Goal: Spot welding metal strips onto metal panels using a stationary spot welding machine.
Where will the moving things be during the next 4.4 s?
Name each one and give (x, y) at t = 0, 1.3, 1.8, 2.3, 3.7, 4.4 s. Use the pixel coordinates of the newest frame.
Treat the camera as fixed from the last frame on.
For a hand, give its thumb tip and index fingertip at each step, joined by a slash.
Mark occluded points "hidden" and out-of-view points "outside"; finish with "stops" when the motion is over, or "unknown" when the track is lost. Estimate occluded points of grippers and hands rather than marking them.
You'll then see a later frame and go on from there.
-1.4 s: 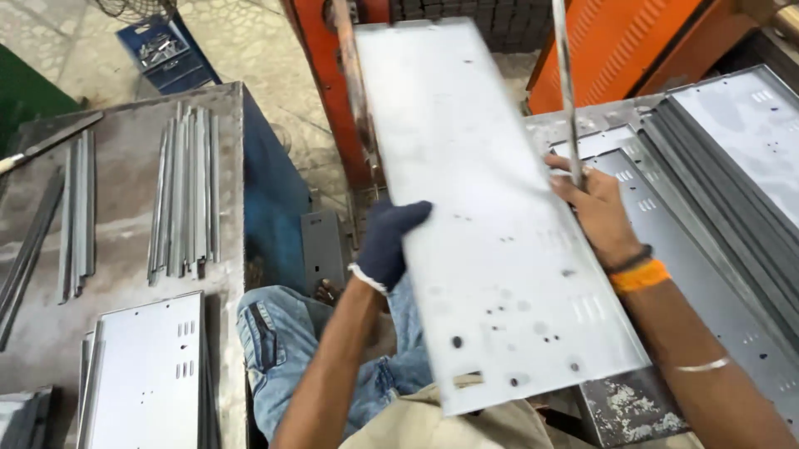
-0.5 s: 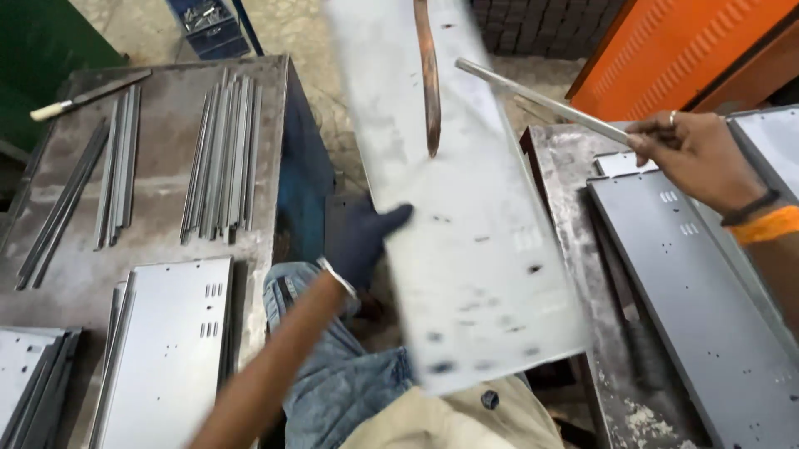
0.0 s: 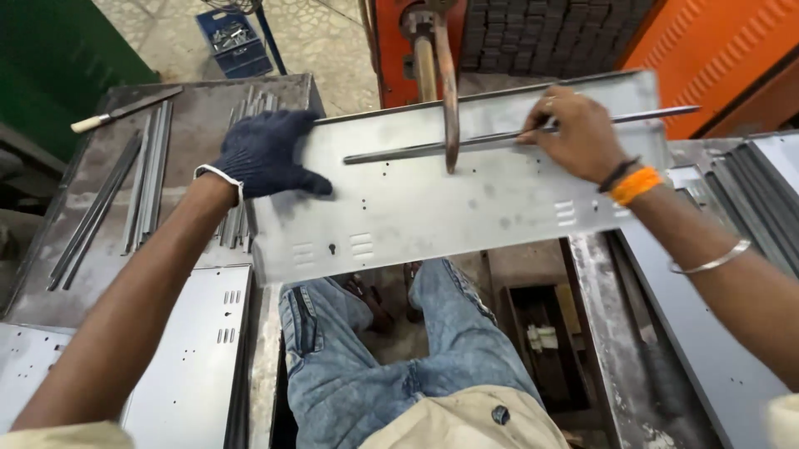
perforated metal panel: (456, 181) (461, 189) (462, 186) (468, 195) stops
long thin metal guide bar: (524, 135) (501, 119) (504, 119) (488, 119) (487, 122) (494, 121)
narrow metal strip: hidden hidden hidden (243, 198) (480, 114) (476, 114)
left hand: (330, 194)/(309, 122) (245, 208)/(244, 210) (259, 231)/(258, 238) (244, 271)/(249, 271) (336, 135)/(321, 132) (323, 126)/(319, 121)
right hand: (519, 140)/(532, 131) (487, 122)/(504, 123) (493, 122)/(507, 124) (484, 120)/(492, 114) (478, 129)/(479, 116) (481, 120)/(485, 111)

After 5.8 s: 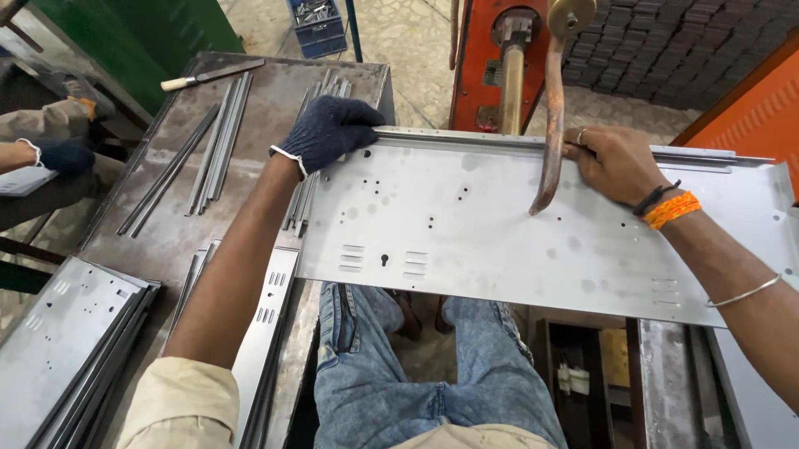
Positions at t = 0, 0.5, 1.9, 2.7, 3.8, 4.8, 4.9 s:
perforated metal panel: (549, 227) (546, 230) (555, 296) (487, 279) (466, 285) (612, 304) (614, 305)
long thin metal guide bar: (572, 148) (577, 151) (575, 215) (515, 199) (471, 201) (621, 219) (620, 218)
narrow metal strip: (556, 141) (558, 144) (570, 208) (503, 191) (460, 195) (608, 210) (607, 209)
left hand: (375, 138)/(380, 123) (384, 132)/(389, 122) (381, 193)/(386, 181) (337, 179)/(336, 168) (304, 204)/(301, 194) (431, 197)/(430, 192) (430, 196)/(430, 190)
right hand: (566, 148)/(565, 143) (570, 149)/(566, 141) (575, 218)/(583, 213) (658, 216)/(669, 209) (619, 205)/(635, 210) (626, 231)/(640, 209) (606, 223)/(620, 208)

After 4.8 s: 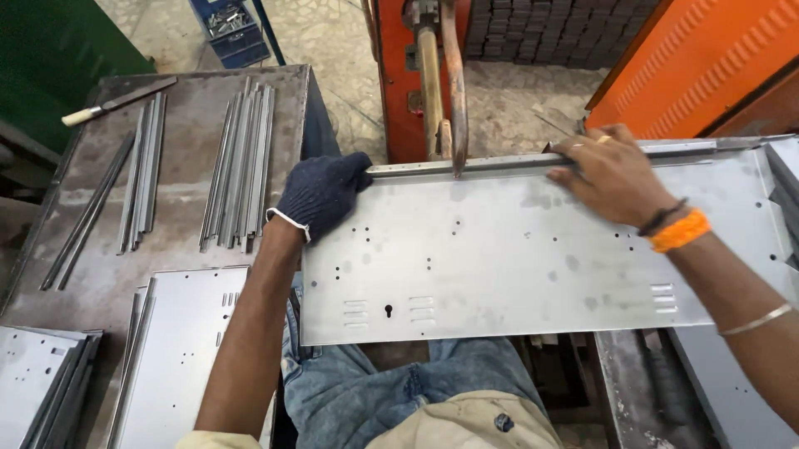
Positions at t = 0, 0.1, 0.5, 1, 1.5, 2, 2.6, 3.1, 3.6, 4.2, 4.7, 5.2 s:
perforated metal panel: (549, 243) (551, 244) (555, 239) (580, 245) (595, 249) (628, 253) (506, 237) (442, 249) (447, 248) (425, 253) (415, 247) (332, 264)
long thin metal guide bar: (543, 163) (542, 163) (548, 157) (583, 166) (595, 167) (620, 173) (515, 159) (451, 165) (454, 168) (434, 174) (424, 166) (344, 182)
narrow metal strip: (531, 157) (530, 156) (536, 152) (565, 160) (578, 160) (608, 167) (490, 154) (432, 161) (435, 162) (416, 168) (406, 160) (326, 178)
left hand: (366, 175)/(365, 171) (366, 175)/(365, 170) (372, 172)/(371, 167) (405, 175)/(404, 167) (421, 146)/(420, 124) (425, 132)/(427, 103) (344, 167)/(329, 178) (286, 183)/(283, 188) (401, 187)/(389, 160) (411, 175)/(377, 183) (404, 178)/(365, 181) (324, 190)/(288, 197)
right hand: (551, 175)/(560, 153) (532, 171)/(543, 155) (526, 160)/(552, 166) (567, 162)/(580, 166) (590, 156)/(601, 164) (630, 164)/(640, 166) (502, 160)/(511, 155) (572, 155)/(587, 149) (575, 151)/(588, 156) (552, 157)/(568, 163) (536, 160)/(551, 162) (506, 166)/(489, 152)

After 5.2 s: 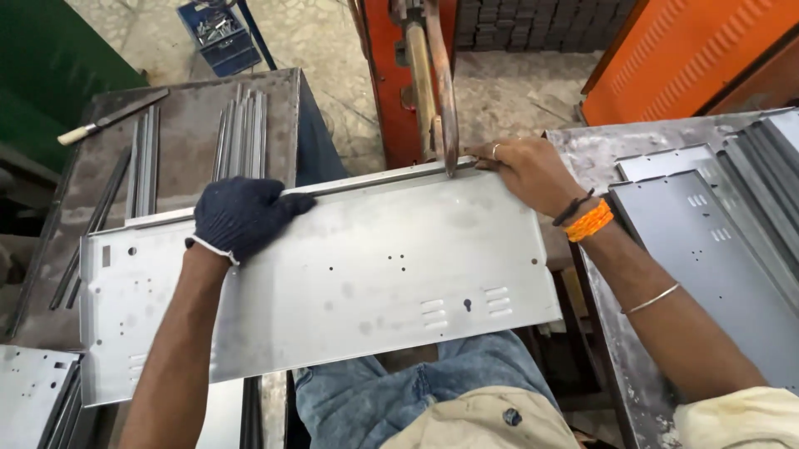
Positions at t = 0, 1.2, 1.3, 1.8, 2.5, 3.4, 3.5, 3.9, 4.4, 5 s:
perforated metal panel: (325, 274) (312, 259) (303, 261) (297, 270) (374, 336) (377, 336) (370, 336) (294, 345) (170, 415) (243, 306)
long thin metal guide bar: (331, 191) (327, 185) (316, 186) (310, 191) (376, 266) (408, 279) (455, 275) (534, 297) (394, 305) (514, 302)
narrow metal strip: (312, 188) (308, 181) (298, 182) (290, 189) (361, 264) (365, 275) (359, 273) (277, 282) (106, 410) hidden
left hand: (311, 200)/(276, 209) (307, 197)/(273, 203) (295, 199)/(262, 204) (292, 201)/(257, 212) (359, 292)/(339, 274) (358, 300)/(339, 278) (353, 295)/(336, 277) (271, 290)/(259, 303) (112, 413)/(94, 417) (446, 268)/(458, 271)
right hand: (493, 162)/(475, 150) (496, 158)/(485, 147) (489, 158)/(491, 155) (490, 146)/(479, 140) (488, 262)/(488, 235) (412, 286)/(420, 277) (454, 277)/(460, 273) (554, 312)/(557, 308) (422, 309)/(425, 303) (495, 311)/(512, 301)

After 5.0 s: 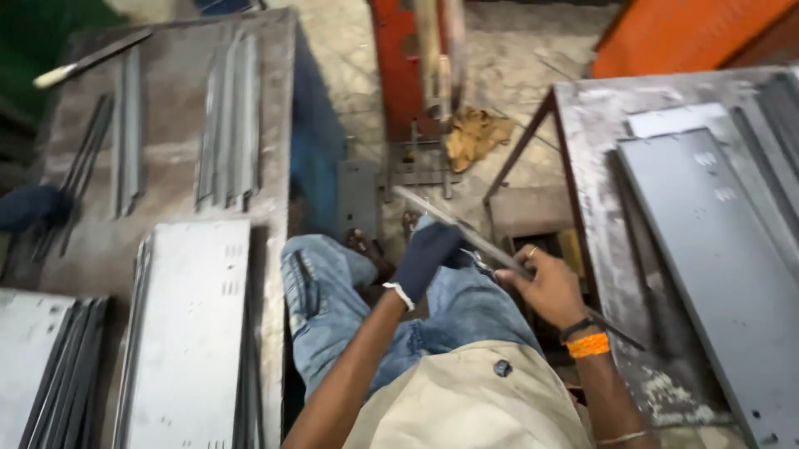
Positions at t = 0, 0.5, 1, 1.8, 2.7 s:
long thin metal guide bar: (518, 268) (697, 290) (741, 266) (769, 208) (693, 65)
perforated metal panel: (722, 274) (722, 274) (717, 286) (648, 253) (534, 191)
left hand: (449, 232)/(461, 236) (578, 241)/(580, 244) (595, 263)/(598, 268) (617, 230)/(622, 217) (474, 173)/(477, 157)
right hand: (499, 277)/(516, 267) (660, 256)/(680, 253) (698, 245)/(710, 237) (749, 202)/(742, 219) (609, 154)/(603, 149)

